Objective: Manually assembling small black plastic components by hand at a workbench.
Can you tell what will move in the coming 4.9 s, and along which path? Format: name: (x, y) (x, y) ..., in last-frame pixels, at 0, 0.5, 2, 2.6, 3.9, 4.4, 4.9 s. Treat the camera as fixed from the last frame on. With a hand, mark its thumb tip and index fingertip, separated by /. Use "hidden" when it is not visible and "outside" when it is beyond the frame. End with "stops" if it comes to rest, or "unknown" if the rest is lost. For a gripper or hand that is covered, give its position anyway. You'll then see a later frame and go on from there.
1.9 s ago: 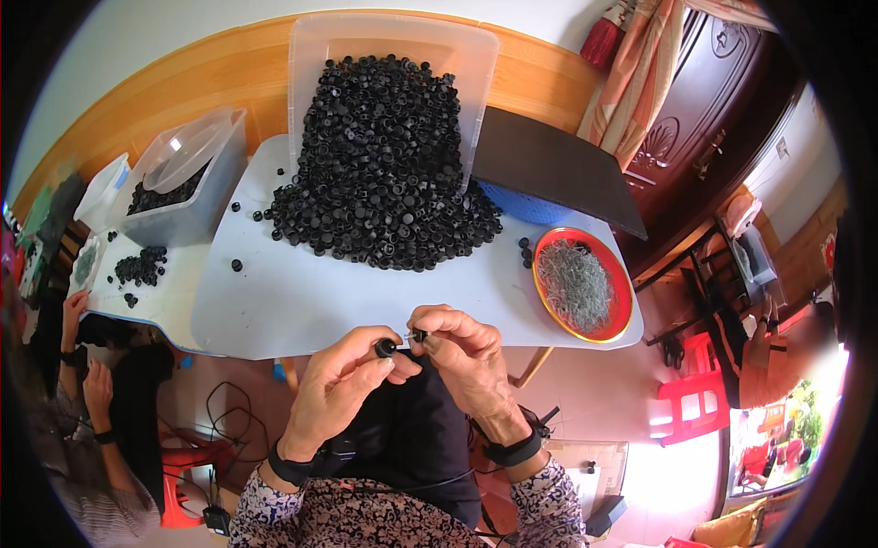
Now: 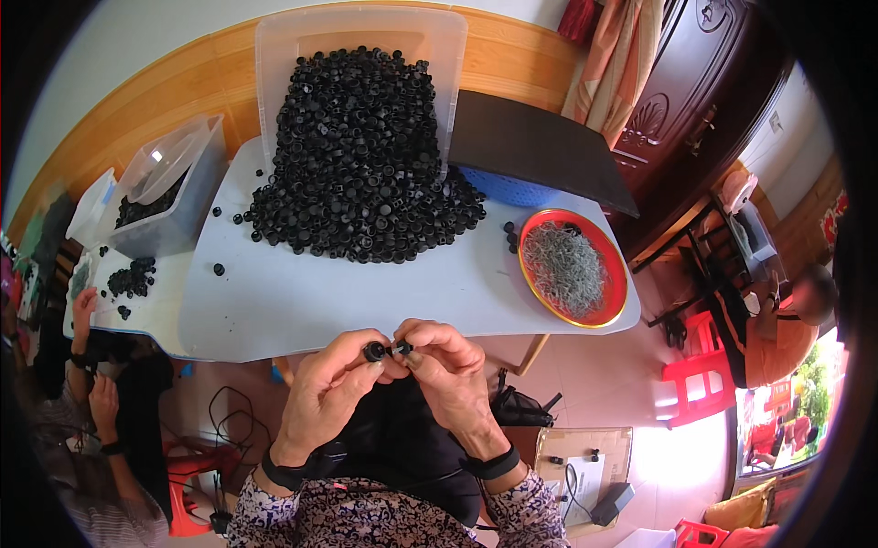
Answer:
black plastic cap: (373, 352) (373, 349) (381, 350) (382, 350) (390, 359) stops
left hand: (378, 365)/(387, 345) (378, 365)/(385, 346) (385, 364)/(390, 337) (388, 363)/(388, 336) (387, 371)/(397, 348) stops
right hand: (409, 356)/(409, 342) (406, 358)/(406, 341) (405, 365)/(398, 347) (404, 361)/(396, 346) (417, 366)/(408, 357) stops

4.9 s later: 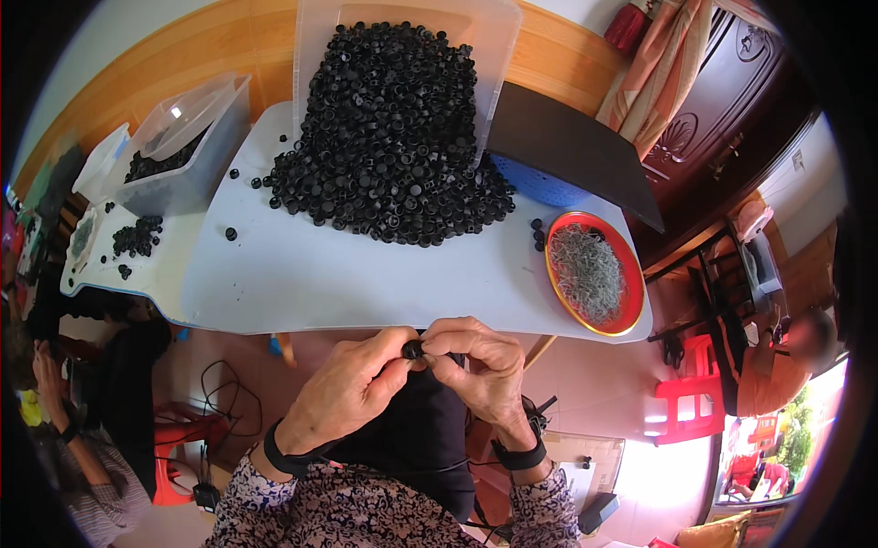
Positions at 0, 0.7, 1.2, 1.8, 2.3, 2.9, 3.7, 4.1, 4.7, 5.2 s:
left hand: (405, 364)/(413, 345) (406, 364)/(420, 341) (408, 364)/(416, 346) (408, 367)/(418, 348) (409, 370)/(420, 353) (409, 373)/(423, 361) (417, 368)/(428, 354) (422, 365)/(441, 339) (412, 353)/(430, 348) (409, 353)/(430, 347)

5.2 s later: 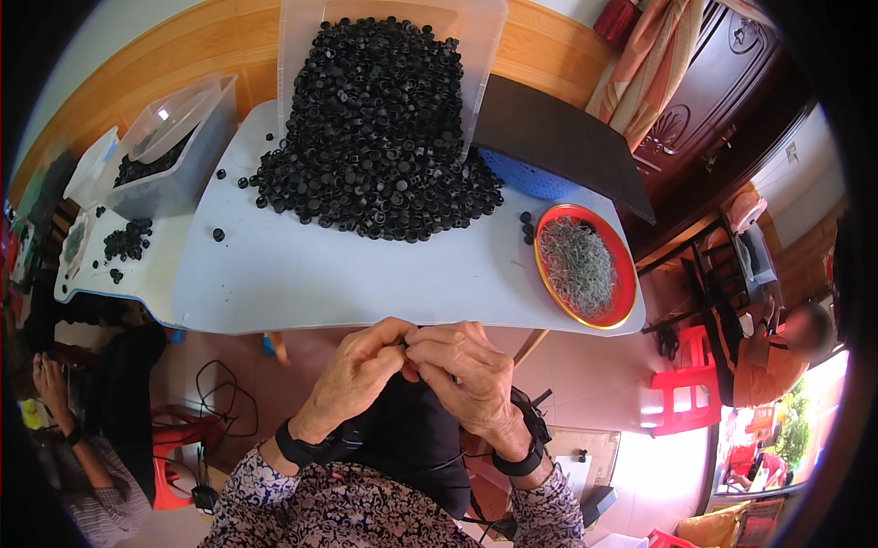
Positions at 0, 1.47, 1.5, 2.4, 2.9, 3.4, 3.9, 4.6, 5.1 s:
left hand: (397, 350)/(419, 344) (397, 358)/(411, 333) (397, 358)/(412, 333) (401, 359)/(409, 334) (403, 355)/(410, 331) (405, 355)/(412, 322) (409, 357)/(414, 323) (407, 352)/(417, 321) (407, 337)/(412, 327)
right hand: (425, 362)/(418, 351) (428, 355)/(430, 337) (428, 354)/(430, 338) (427, 357)/(422, 339) (422, 359)/(423, 337) (421, 355)/(423, 331) (424, 354)/(427, 330) (421, 355)/(428, 331) (414, 355)/(420, 335)

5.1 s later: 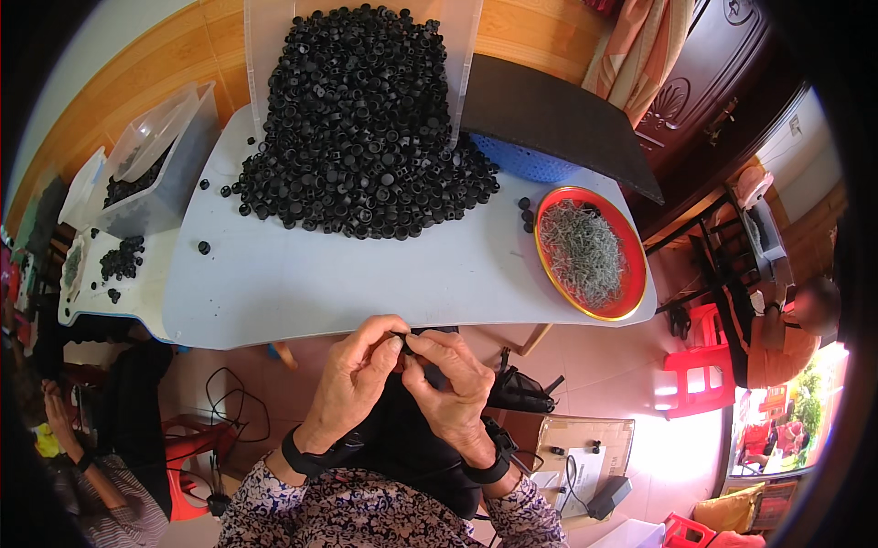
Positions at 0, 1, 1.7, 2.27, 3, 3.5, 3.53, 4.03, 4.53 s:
black plastic cap: (402, 341) (403, 339) (404, 336) (408, 336) (410, 337) (414, 339) (409, 339) (416, 341) (419, 345)
left hand: (399, 343)/(405, 330) (400, 351)/(409, 331) (402, 345)/(409, 326) (404, 344)/(411, 326) (406, 346)/(413, 332) (410, 350)/(414, 329) (409, 350)/(413, 329) (412, 348)/(421, 331) (410, 348)/(427, 339)

